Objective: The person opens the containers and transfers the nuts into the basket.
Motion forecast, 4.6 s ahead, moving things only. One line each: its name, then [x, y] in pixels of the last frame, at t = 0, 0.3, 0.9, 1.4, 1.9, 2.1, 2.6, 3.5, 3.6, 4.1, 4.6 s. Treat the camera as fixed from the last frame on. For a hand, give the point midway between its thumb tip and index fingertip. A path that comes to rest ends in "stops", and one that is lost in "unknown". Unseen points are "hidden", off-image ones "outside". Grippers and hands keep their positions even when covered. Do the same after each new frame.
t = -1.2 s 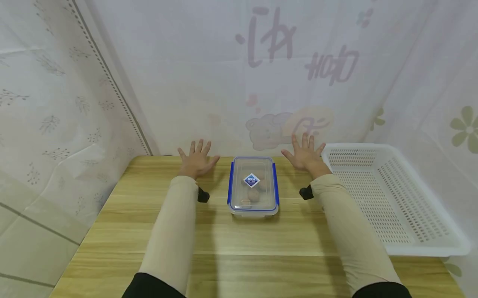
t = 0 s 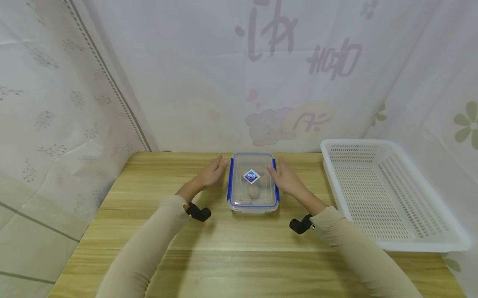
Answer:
left hand: [217, 158] [224, 161] [226, 166] [225, 167] [226, 167] [226, 167] [225, 167] [226, 167] [226, 167] [226, 167] [223, 172]
right hand: [270, 162] [271, 166] [269, 169] [270, 170] [271, 171] [271, 171] [272, 173] [263, 169] stops

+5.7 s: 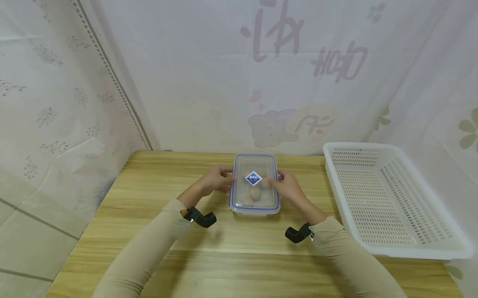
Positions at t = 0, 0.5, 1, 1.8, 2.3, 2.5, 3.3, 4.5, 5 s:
clear plastic lid with blue seal: [255, 181] [255, 182] [255, 179] [258, 163] [258, 147] [257, 146] [234, 160] [191, 178] [189, 185]
left hand: [228, 175] [229, 177] [229, 174] [228, 153] [225, 156] [226, 153] [207, 153] [164, 173] [163, 180]
right hand: [266, 176] [266, 177] [267, 175] [274, 154] [275, 159] [273, 153] [252, 152] [209, 169] [208, 176]

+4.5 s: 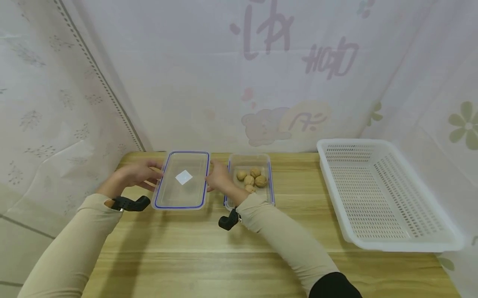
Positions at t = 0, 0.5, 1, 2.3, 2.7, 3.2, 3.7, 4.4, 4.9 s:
clear plastic lid with blue seal: [184, 179] [182, 186] stops
left hand: [156, 174] [156, 182] [155, 188] [164, 161] [194, 164] [216, 173] [222, 180] stops
right hand: [202, 169] [202, 176] [201, 180] [215, 156] [228, 154] [237, 161] [235, 169] [233, 174] [231, 171]

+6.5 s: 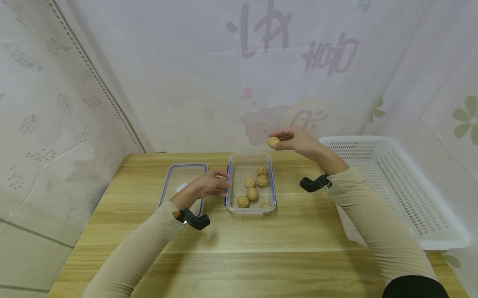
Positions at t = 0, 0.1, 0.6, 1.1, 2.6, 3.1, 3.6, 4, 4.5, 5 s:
walnut: [273, 142] [280, 140] [313, 135] [334, 142] [331, 162] stops
right hand: [266, 140] [272, 138] [307, 134] [330, 141] [324, 161] [324, 161] [330, 155] [334, 152] [334, 148] [316, 149]

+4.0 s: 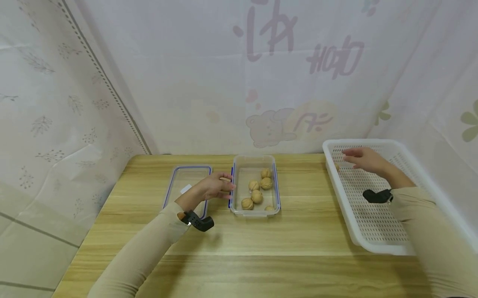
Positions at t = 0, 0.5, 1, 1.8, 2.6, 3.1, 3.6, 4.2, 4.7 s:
right hand: [339, 155] [339, 152] [321, 152] [285, 158] [252, 169] [246, 175] [247, 182] [245, 186] [242, 186]

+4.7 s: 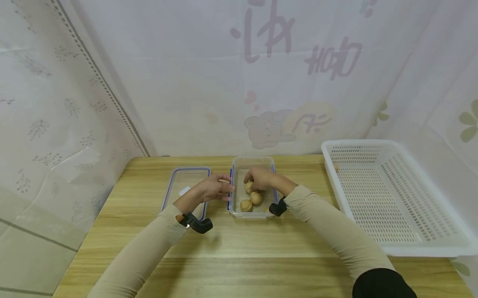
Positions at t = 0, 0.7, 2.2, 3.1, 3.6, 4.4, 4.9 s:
walnut: [249, 187] [246, 177] [288, 148] [325, 143] [338, 146] [348, 156] [349, 163]
right hand: [241, 188] [238, 179] [280, 146] [319, 141] [332, 144] [343, 155] [344, 161]

